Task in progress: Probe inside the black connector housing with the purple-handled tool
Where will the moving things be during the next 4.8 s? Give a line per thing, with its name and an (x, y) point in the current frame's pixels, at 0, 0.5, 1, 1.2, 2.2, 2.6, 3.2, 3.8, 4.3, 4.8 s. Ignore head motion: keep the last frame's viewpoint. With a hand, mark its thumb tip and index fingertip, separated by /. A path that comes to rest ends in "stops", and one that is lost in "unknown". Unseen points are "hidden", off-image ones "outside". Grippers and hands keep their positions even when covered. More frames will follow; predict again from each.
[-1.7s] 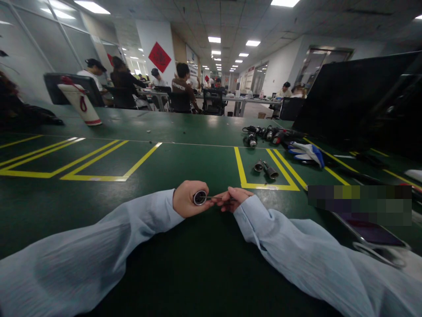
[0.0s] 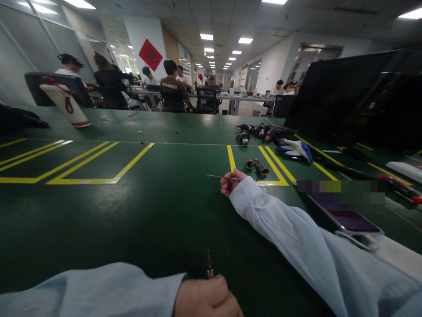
black connector housing: (210, 274) (201, 256) (202, 237) (208, 262) (201, 250) (199, 246) (196, 249) (210, 248) (219, 246) (214, 232)
purple-handled screwdriver: (229, 178) (235, 190) (243, 206) (249, 218) (274, 239) outside (266, 313) (282, 263) (267, 291) (272, 299)
left hand: (220, 311)/(226, 307) outside/(232, 311) (203, 244)/(212, 232) (210, 268)/(221, 255) (215, 248)/(215, 258) (208, 225)/(208, 246) (239, 298)/(235, 284) (217, 254)/(221, 245) (218, 254)/(229, 238) (214, 243)/(225, 221)

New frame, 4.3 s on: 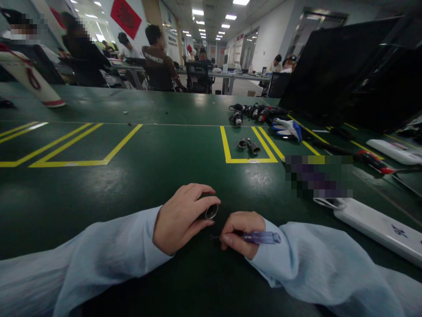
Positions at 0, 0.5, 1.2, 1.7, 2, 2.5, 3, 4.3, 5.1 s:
black connector housing: (210, 210) (205, 199) (206, 201) (205, 201) (206, 202) (204, 203) (207, 201) (209, 206) (206, 203)
purple-handled screwdriver: (249, 238) (253, 242) (238, 245) (234, 248) (233, 251) (271, 209) (264, 215) (246, 249) (265, 208)
left hand: (209, 216)/(219, 204) (205, 207)/(215, 190) (210, 203)/(217, 191) (207, 201)/(216, 193) (208, 201)/(217, 193) (207, 204)/(215, 196) (208, 206)/(218, 194) (210, 209)/(220, 201) (208, 204)/(215, 195)
right hand: (222, 237)/(224, 248) (226, 237)/(225, 246) (218, 219)/(213, 221) (215, 221)/(213, 226) (214, 219)/(213, 225) (242, 216)/(245, 228) (244, 219)/(248, 229) (221, 226)/(214, 230) (243, 215)/(245, 222)

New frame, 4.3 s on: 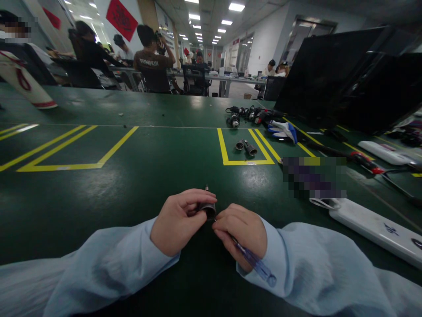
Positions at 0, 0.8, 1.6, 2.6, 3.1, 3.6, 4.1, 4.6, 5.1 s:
black connector housing: (207, 210) (204, 206) (210, 204) (208, 207) (208, 206) (202, 193) (175, 159) (174, 157) (172, 166)
purple-handled screwdriver: (245, 253) (263, 210) (253, 228) (240, 248) (241, 246) (235, 221) (208, 165) (203, 164) (198, 170)
left hand: (208, 213)/(218, 205) (206, 208)/(213, 198) (212, 213)/(213, 193) (207, 207)/(215, 200) (207, 205)/(215, 199) (202, 192)/(207, 184) (180, 161)/(179, 152) (179, 161)/(177, 154) (181, 167)/(177, 168)
right hand: (219, 230)/(212, 235) (242, 217)/(243, 225) (228, 217)/(223, 222) (219, 226)/(211, 229) (218, 224)/(210, 227) (216, 208)/(210, 213) (199, 158)/(190, 164) (193, 162)/(192, 162) (185, 168)/(184, 171)

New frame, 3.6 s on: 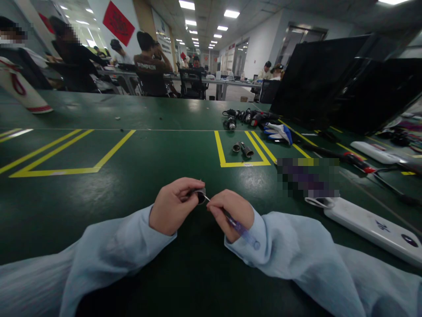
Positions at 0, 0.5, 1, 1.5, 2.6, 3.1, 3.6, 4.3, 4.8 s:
black connector housing: (199, 195) (172, 162) (171, 160) (170, 169) (167, 168) (171, 169) stops
purple-handled screwdriver: (232, 222) (205, 167) (201, 167) (196, 173) (193, 169) (194, 170) (194, 168) (193, 168) (193, 171)
left hand: (199, 194)/(204, 186) (177, 164)/(177, 155) (177, 164)/(175, 157) (179, 170)/(175, 171) stops
right hand: (213, 210)/(207, 214) (196, 161)/(188, 167) (191, 165)/(189, 164) (183, 171)/(182, 173) (181, 166)/(182, 172) (182, 166)/(183, 172) (184, 164)/(184, 170) (185, 164)/(185, 170) (180, 168)/(180, 174)

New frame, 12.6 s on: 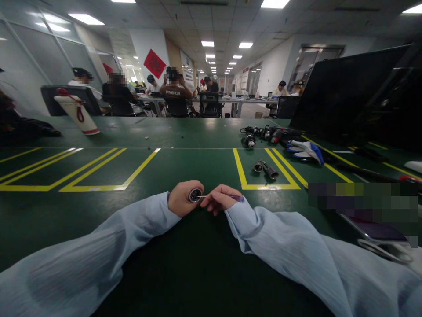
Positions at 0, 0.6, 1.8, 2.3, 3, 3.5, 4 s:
right hand: (210, 192)/(210, 200) (212, 189)/(212, 198) (207, 200)/(206, 208) (206, 200)/(204, 206) (207, 201)/(205, 208) (210, 196)/(210, 205) (209, 201)/(209, 210)

